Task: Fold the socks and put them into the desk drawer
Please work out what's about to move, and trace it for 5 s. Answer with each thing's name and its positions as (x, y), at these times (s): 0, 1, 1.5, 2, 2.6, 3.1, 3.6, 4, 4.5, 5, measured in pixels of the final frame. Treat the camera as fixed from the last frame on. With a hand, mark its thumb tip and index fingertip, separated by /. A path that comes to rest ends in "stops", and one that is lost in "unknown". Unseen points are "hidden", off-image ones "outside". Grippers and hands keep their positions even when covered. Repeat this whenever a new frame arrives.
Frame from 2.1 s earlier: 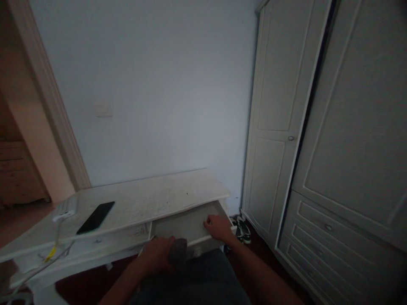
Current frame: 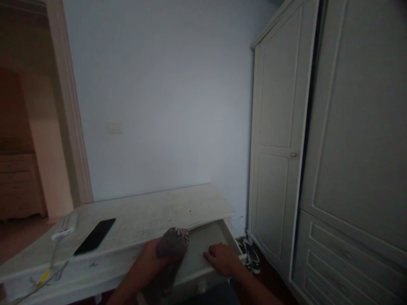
gray socks with patterned trim: (172, 247) (185, 275) (185, 285) (181, 273) (192, 281) (191, 281) (191, 280) (191, 283) (159, 294) (224, 239)
left hand: (177, 255)/(179, 248) (187, 299)/(186, 279) outside/(177, 281) (177, 285)/(180, 277) (187, 300)/(182, 278) (187, 295)/(181, 283) (186, 296)/(181, 283) outside/(183, 276) outside/(158, 274) outside/(165, 293)
right hand: (204, 252)/(210, 258) (206, 255)/(210, 258) (206, 254)/(210, 257) (206, 254)/(210, 258) (206, 254)/(210, 258) (206, 254)/(210, 258) (206, 254)/(210, 259) (200, 244)/(200, 249) outside/(171, 279) (225, 229)/(222, 228)

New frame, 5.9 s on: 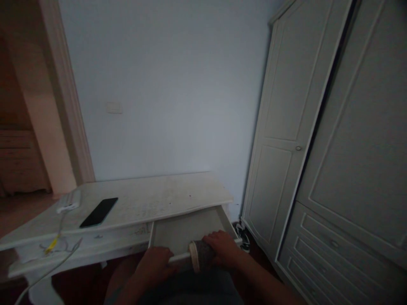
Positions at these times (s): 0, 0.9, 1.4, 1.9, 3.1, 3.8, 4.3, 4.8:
gray socks with patterned trim: (200, 255) (209, 255) (212, 248) (204, 247) (167, 265) (213, 253) (187, 256) (178, 256)
right hand: (209, 269)/(204, 247) (217, 267)/(215, 244) (218, 256)/(220, 248) (208, 265)/(209, 249) (175, 281)/(175, 258) (225, 263)/(217, 247) (194, 268)/(190, 253) unknown

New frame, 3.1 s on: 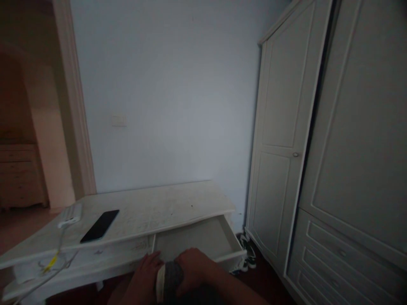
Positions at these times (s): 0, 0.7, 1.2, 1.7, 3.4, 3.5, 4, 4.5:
gray socks with patterned trim: (169, 280) (217, 266) (190, 270) (180, 270) (189, 275) (183, 272) (188, 279) (174, 275)
right hand: (178, 299)/(177, 272) (229, 277)/(221, 259) (198, 283)/(193, 267) unknown

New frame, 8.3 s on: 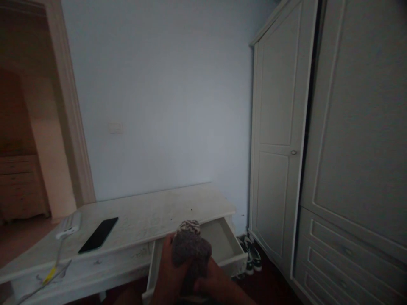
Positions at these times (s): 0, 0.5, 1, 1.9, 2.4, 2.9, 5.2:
gray socks with patterned trim: (191, 252) (232, 250) (213, 288) (244, 279) (210, 288) (199, 273) (232, 255)
black smartphone: (99, 235) (99, 235) (99, 235) (99, 235) (99, 235) (99, 235) (96, 248)
left hand: (190, 252)/(178, 235) (191, 303)/(194, 276) (186, 288)/(192, 283) (187, 291)/(193, 281) (186, 290)/(192, 283) (191, 291)/(195, 279) (99, 248)/(96, 252)
right hand: (196, 290)/(188, 250) (237, 262)/(236, 246) (226, 287)/(223, 282) (250, 283)/(244, 268) (223, 290)/(218, 278) (210, 290)/(208, 266) (229, 270)/(231, 254)

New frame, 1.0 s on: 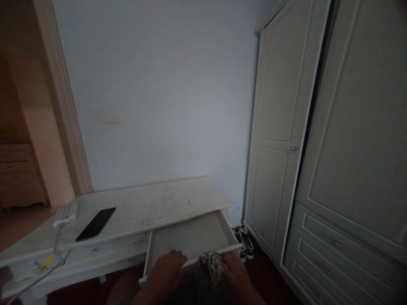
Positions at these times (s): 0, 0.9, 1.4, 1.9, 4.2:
gray socks with patterned trim: (207, 273) (237, 266) (204, 273) (195, 260) (226, 244)
black smartphone: (96, 224) (96, 224) (96, 224) (96, 224) (94, 234)
left hand: (182, 272)/(187, 268) (183, 274)/(188, 266) (182, 274)/(187, 267) (187, 275)/(190, 264) (97, 234)/(94, 238)
right hand: (219, 272)/(216, 267) (242, 269)/(237, 256) (216, 275)/(212, 264) (204, 274)/(203, 253) (223, 257)/(226, 243)

